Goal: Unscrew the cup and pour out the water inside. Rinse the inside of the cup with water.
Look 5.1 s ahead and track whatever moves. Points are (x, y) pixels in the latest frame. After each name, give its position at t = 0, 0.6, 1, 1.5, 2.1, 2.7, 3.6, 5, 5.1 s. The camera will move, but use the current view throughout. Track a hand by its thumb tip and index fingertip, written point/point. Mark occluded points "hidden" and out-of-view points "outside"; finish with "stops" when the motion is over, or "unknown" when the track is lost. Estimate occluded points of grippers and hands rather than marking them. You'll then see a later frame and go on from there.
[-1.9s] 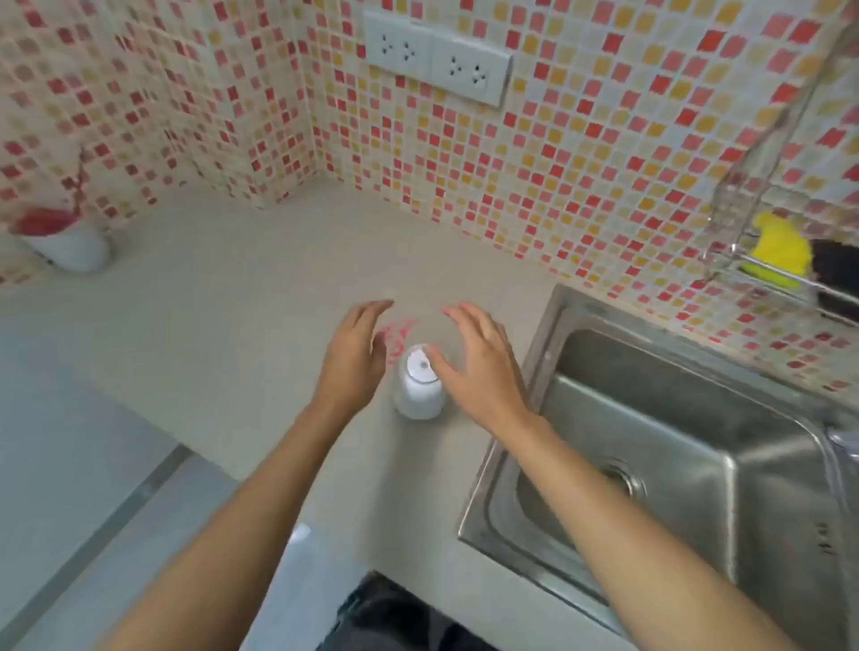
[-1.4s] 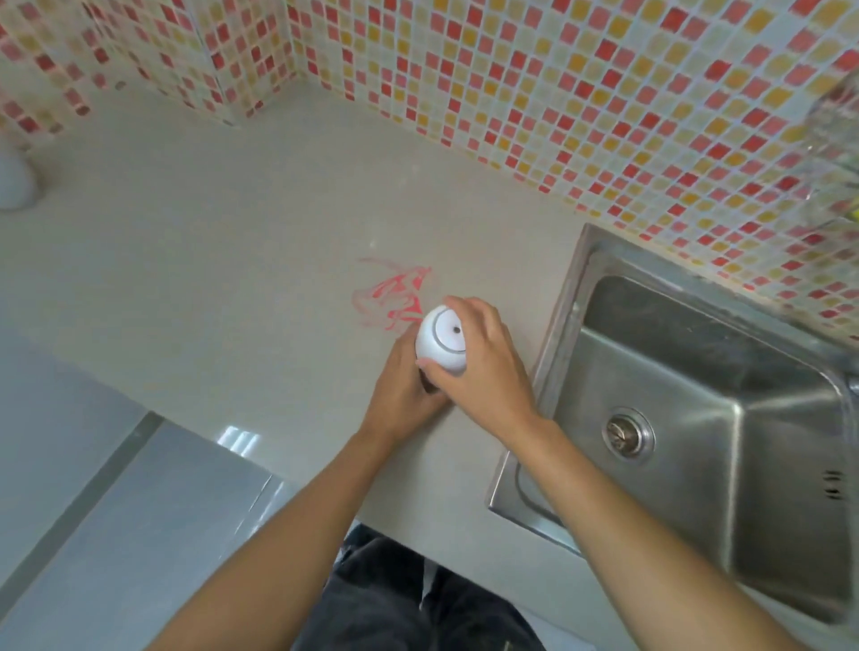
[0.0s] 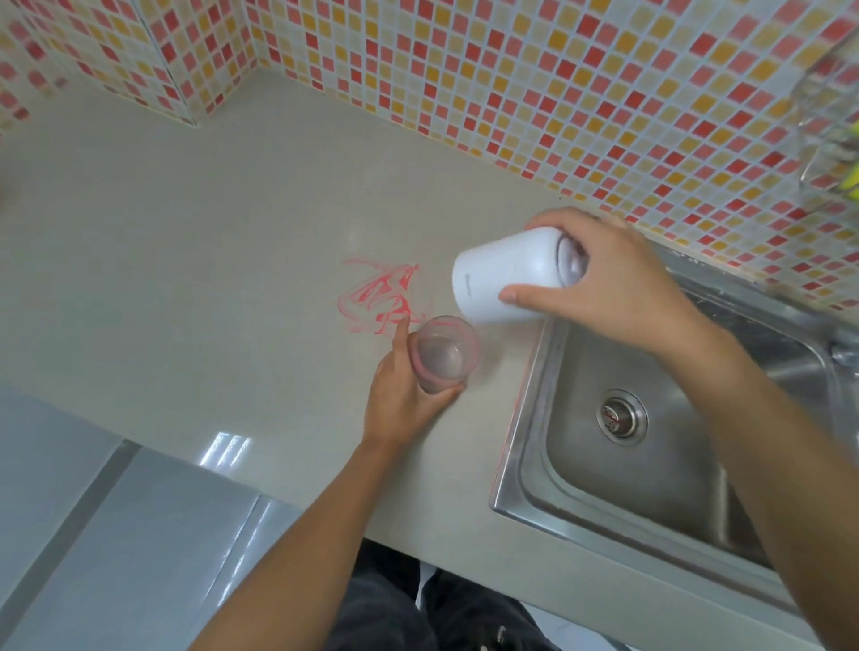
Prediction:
clear plastic cup: (444, 354) (446, 351) (518, 367) (666, 447) (697, 449) (718, 456) outside outside outside
white cylindrical lid: (515, 275) (517, 308) (564, 322) (503, 315) stops
small white tube with red stains: hidden (520, 306) (571, 321) (518, 309) stops
left hand: (466, 384)/(404, 314) (472, 383)/(421, 322) (522, 391)/(482, 327) (631, 468)/(612, 403) (633, 459)/(642, 412) (615, 441)/(664, 409) (849, 421)/(847, 358) outside outside
right hand: (508, 294)/(529, 233) (494, 345)/(529, 293) (546, 371)/(604, 303) (674, 492)/(705, 463) (700, 509)/(723, 484) (701, 511)/(723, 486) outside outside/(850, 364) (852, 374)/(851, 366)

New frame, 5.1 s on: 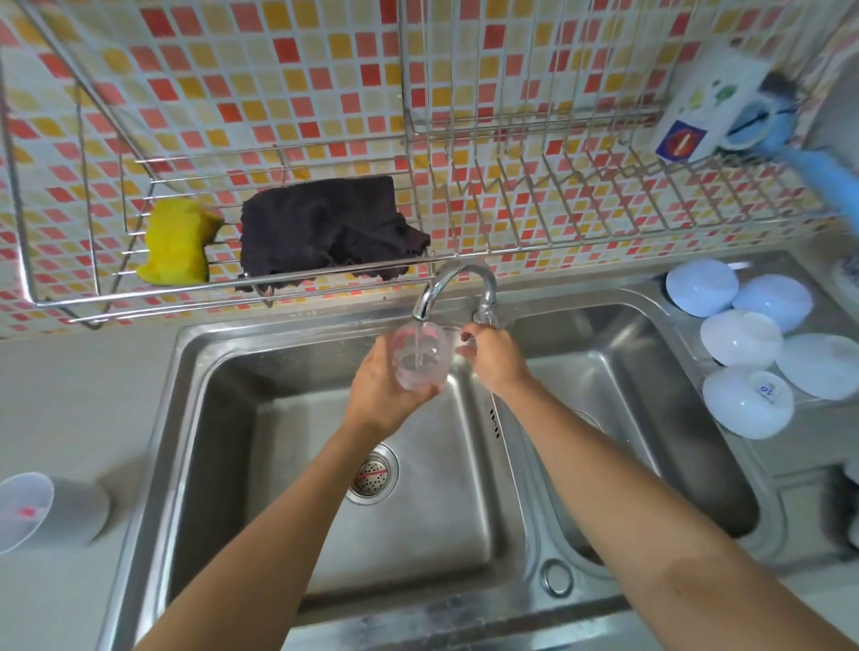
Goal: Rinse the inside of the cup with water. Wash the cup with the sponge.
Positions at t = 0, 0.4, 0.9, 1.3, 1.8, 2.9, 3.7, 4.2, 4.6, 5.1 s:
clear plastic cup: (420, 356) (421, 358) (415, 353) (411, 384) (400, 416) (326, 415) (139, 446) (198, 416) (252, 401) (297, 409)
yellow sponge: (179, 242) (179, 242) (179, 242) (179, 242) (179, 242) (179, 242) (151, 220) (179, 428) (266, 445) (333, 439)
chrome faucet handle: (476, 333) (494, 318) (493, 330) stops
left hand: (442, 387)/(408, 337) (446, 388)/(411, 339) (442, 382)/(402, 337) (425, 419)/(403, 363) (399, 444)/(395, 385) (334, 443)/(315, 384) (157, 480)/(125, 414) (200, 464)/(177, 385) (249, 431)/(236, 367) (297, 449)/(292, 372)
right hand: (462, 345)/(465, 336) (491, 317)/(498, 311) (494, 359)/(512, 342) (491, 421)/(495, 389) (508, 425)/(498, 393) (463, 406)/(471, 382) (176, 221)/(166, 223) (203, 430)/(167, 419) (271, 445)/(245, 436) (339, 440)/(310, 435)

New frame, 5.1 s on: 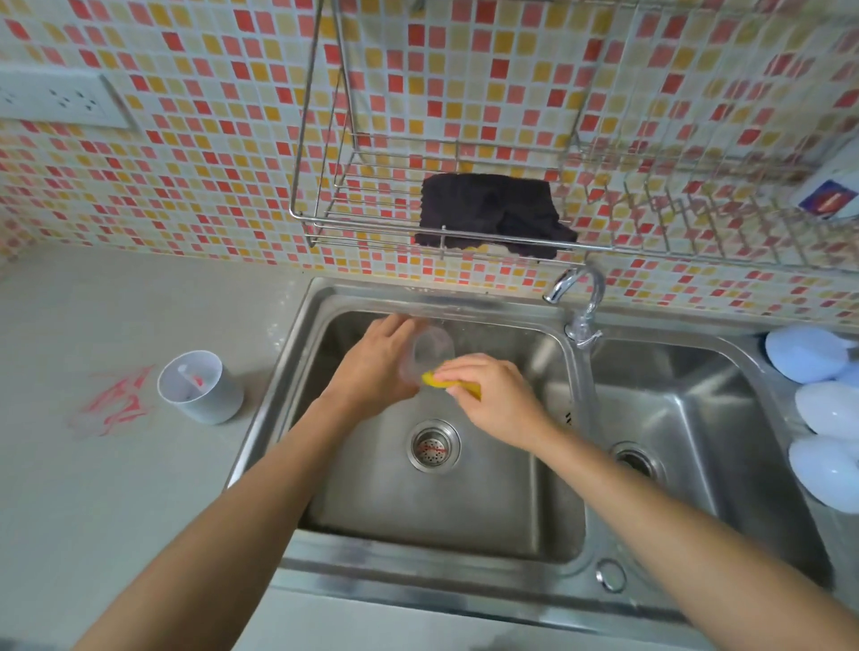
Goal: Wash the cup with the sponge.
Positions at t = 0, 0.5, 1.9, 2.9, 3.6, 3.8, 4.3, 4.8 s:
clear plastic cup: (425, 353) (444, 339) (445, 344) (440, 332) (436, 338) (432, 342) (422, 348) (428, 328)
yellow sponge: (452, 384) (464, 351) (459, 354) (463, 367) (454, 347) (460, 341) (452, 352) (446, 358)
left hand: (418, 386)/(429, 323) (463, 388)/(439, 312) (436, 372)/(462, 314) (435, 363)/(445, 299) (424, 368)/(446, 308) (423, 374)/(445, 314) (423, 384)/(442, 316) (430, 368)/(423, 297)
right hand: (457, 386)/(435, 375) (476, 354)/(464, 354) (487, 365)/(464, 359) (462, 363)/(445, 351) (460, 368)/(442, 360) (467, 363)/(448, 357) (467, 371)/(448, 360) (457, 360)/(434, 348)

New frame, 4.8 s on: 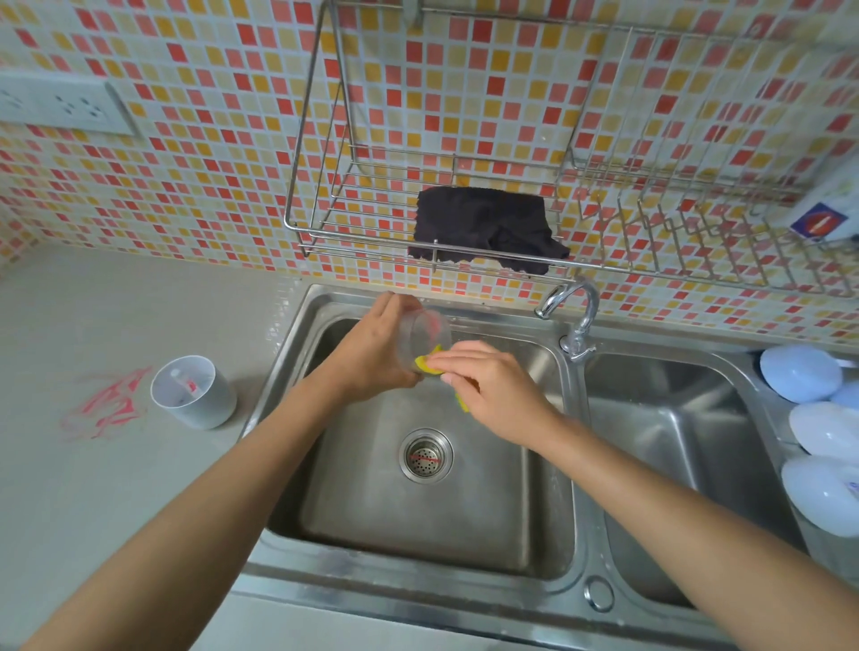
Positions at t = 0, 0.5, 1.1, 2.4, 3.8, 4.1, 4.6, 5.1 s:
clear plastic cup: (421, 338) (426, 343) (424, 354) (425, 361) (370, 342) (367, 331) (370, 343) (369, 342)
yellow sponge: (438, 369) (437, 358) (441, 358) (448, 355) (393, 358) (381, 347) (379, 357) (372, 362)
left hand: (423, 378)/(418, 307) (424, 379)/(436, 311) (419, 388)/(436, 318) (421, 395)/(438, 324) (368, 380)/(387, 315) (372, 374)/(370, 304) (363, 375)/(382, 313) (362, 374)/(380, 315)
right hand: (449, 371)/(426, 359) (455, 377)/(430, 369) (460, 371)/(435, 366) (467, 375)/(442, 366) (406, 372)/(387, 366) (395, 362)/(373, 351) (398, 380)/(368, 372) (389, 375)/(365, 362)

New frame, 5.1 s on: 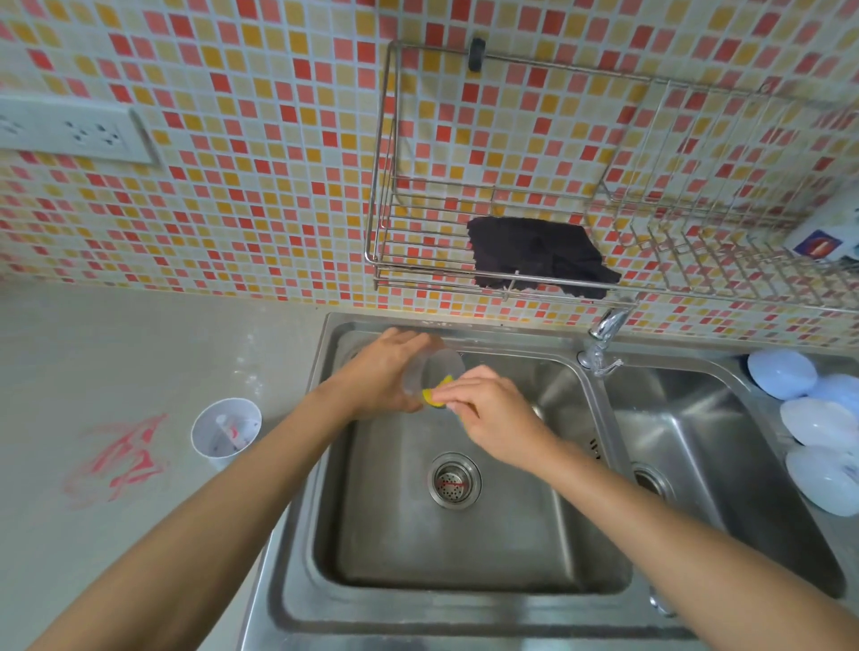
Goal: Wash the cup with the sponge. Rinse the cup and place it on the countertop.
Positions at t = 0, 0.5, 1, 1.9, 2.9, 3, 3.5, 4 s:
clear plastic cup: (431, 373) (434, 368) (434, 368) (404, 344) (575, 368) (576, 368) (573, 375) (566, 374)
yellow sponge: (438, 393) (451, 373) (458, 380) (435, 241) (449, 253) stops
left hand: (427, 407)/(439, 345) (436, 402)/(442, 332) (434, 404)/(435, 336) (419, 385)/(400, 310) (594, 405)/(567, 347) (593, 401)/(568, 346) (590, 400)/(565, 352) (588, 392)/(554, 352)
right hand: (458, 405)/(433, 394) (468, 388)/(447, 378) (472, 393)/(449, 381) (454, 226)/(437, 237) (603, 386)/(611, 351) (604, 393)/(598, 355) (600, 395)/(582, 370) (601, 394)/(584, 367)

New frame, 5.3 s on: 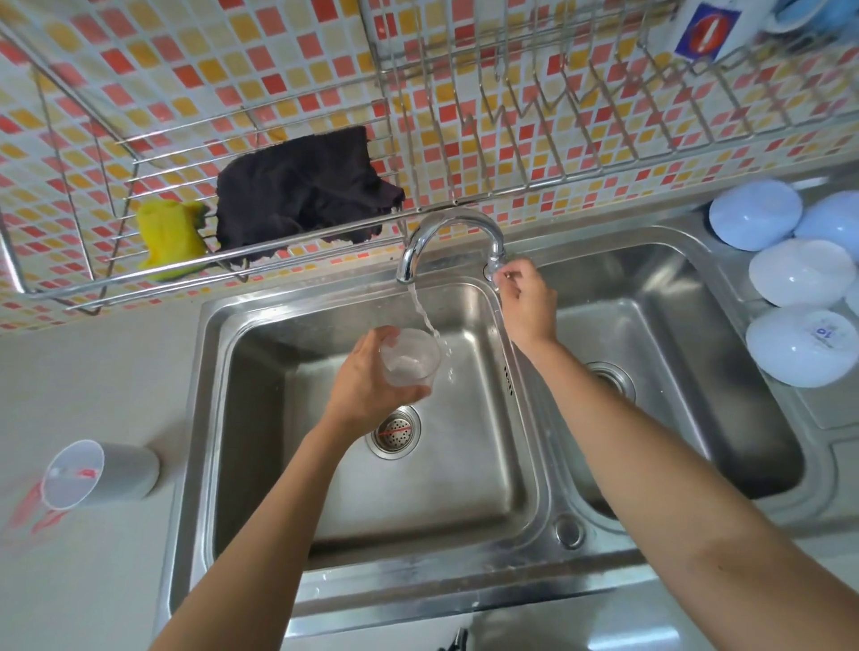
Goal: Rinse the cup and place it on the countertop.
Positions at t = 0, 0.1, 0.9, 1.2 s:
clear plastic cup: (408, 358) (409, 360) (387, 407) (366, 409)
left hand: (429, 391)/(398, 332) (430, 393)/(401, 334) (411, 434)/(411, 380) (382, 432)/(400, 381)
right hand: (499, 274)/(501, 274) (505, 283)/(509, 277) (519, 385)/(504, 353) (522, 384)/(506, 352)

